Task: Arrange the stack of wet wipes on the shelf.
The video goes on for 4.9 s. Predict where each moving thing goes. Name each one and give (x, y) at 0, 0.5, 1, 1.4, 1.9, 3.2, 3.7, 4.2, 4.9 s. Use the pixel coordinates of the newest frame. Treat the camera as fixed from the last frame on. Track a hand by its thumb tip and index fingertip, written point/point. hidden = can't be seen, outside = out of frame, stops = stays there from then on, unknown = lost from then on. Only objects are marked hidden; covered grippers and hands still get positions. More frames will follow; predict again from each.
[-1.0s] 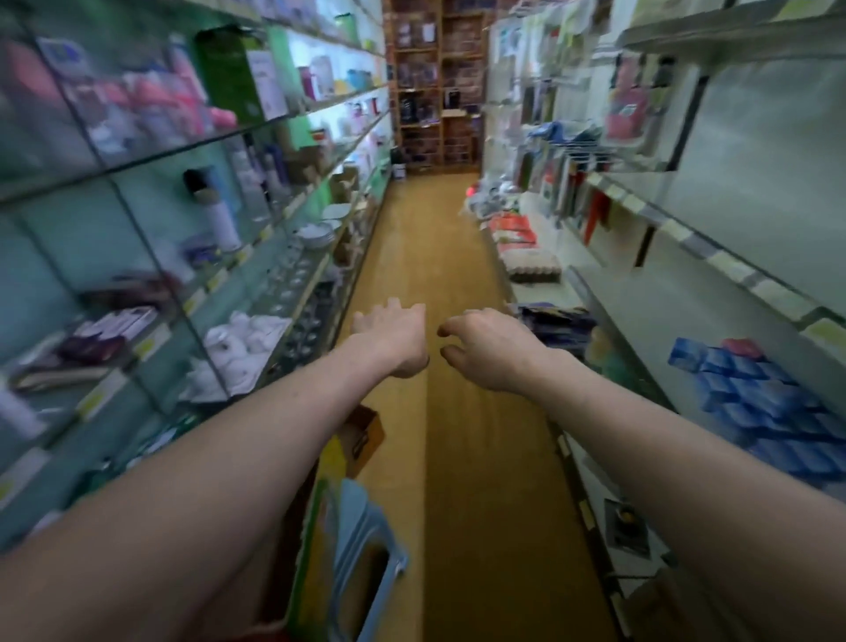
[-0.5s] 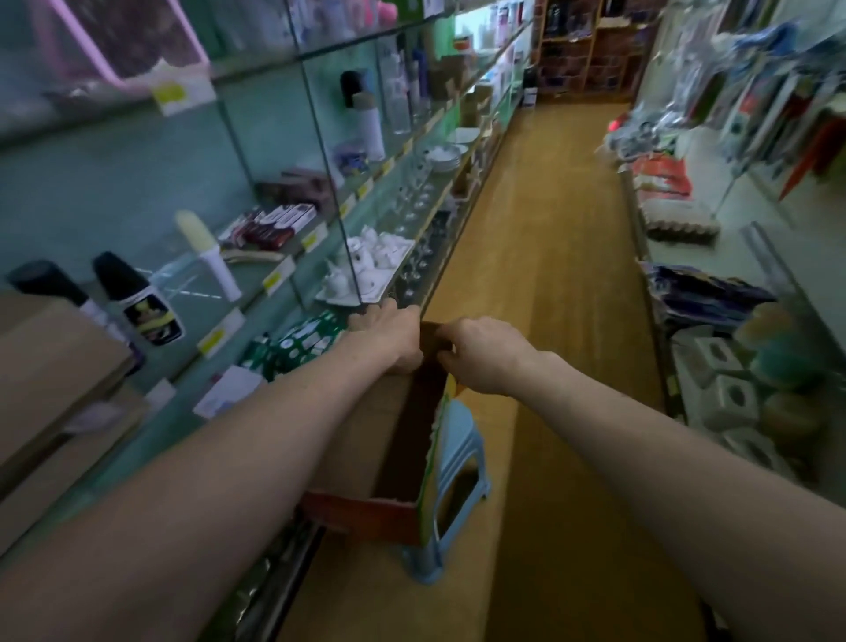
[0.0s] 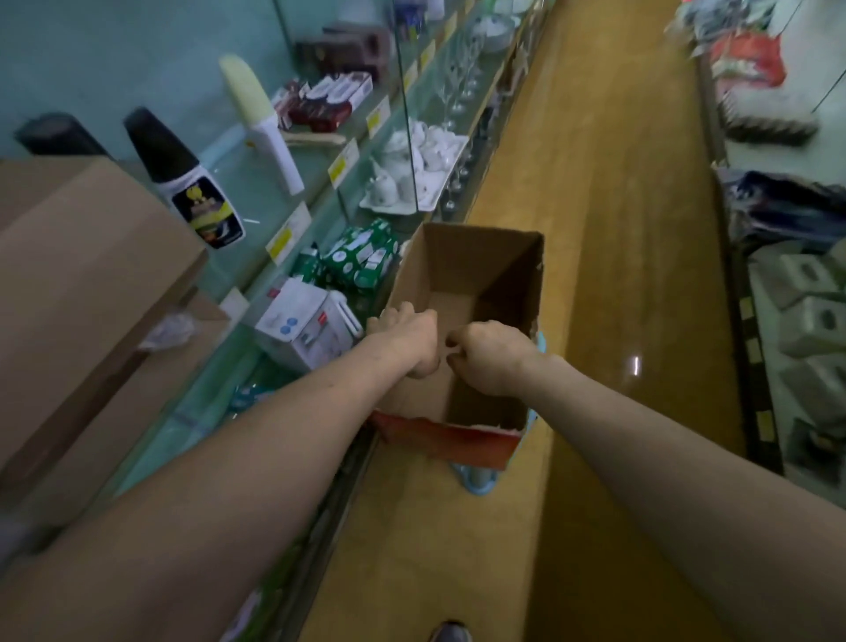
open red cardboard box: (463, 331) (463, 331) (460, 338) (475, 335) (605, 231) outside outside outside outside
left hand: (428, 355)/(426, 316) (411, 424)/(416, 387) (410, 409)/(411, 404) (443, 354)/(429, 348) (610, 200)/(593, 191) outside outside outside outside
right hand: (448, 351)/(450, 348) (421, 425)/(430, 419) (454, 415)/(447, 415) (486, 348)/(480, 347) (675, 192)/(667, 184) outside outside outside outside

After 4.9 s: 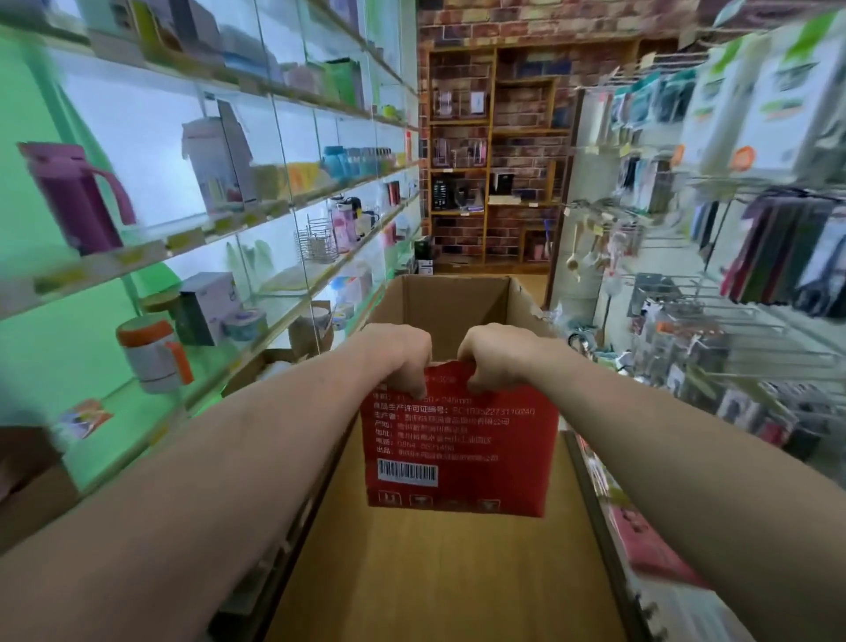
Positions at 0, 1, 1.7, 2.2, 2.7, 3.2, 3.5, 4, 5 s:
open red cardboard box: (457, 394) (459, 251) (453, 225) (469, 221) (474, 224) (480, 235) (489, 242) (500, 255) (511, 287)
left hand: (430, 393)/(425, 383) (449, 248)/(445, 246) (446, 225)/(445, 223) (463, 222)/(462, 221) (467, 227)/(465, 227) (472, 237)/(469, 238) (479, 244)/(478, 245) (491, 258)/(489, 258) (493, 291)/(494, 293)
right hand: (469, 385)/(459, 379) (461, 245)/(458, 244) (455, 221)/(453, 222) (469, 219)/(469, 219) (471, 224)/(472, 224) (475, 234)/(476, 235) (482, 241)/(485, 243) (491, 255)/(494, 257) (496, 291)/(496, 292)

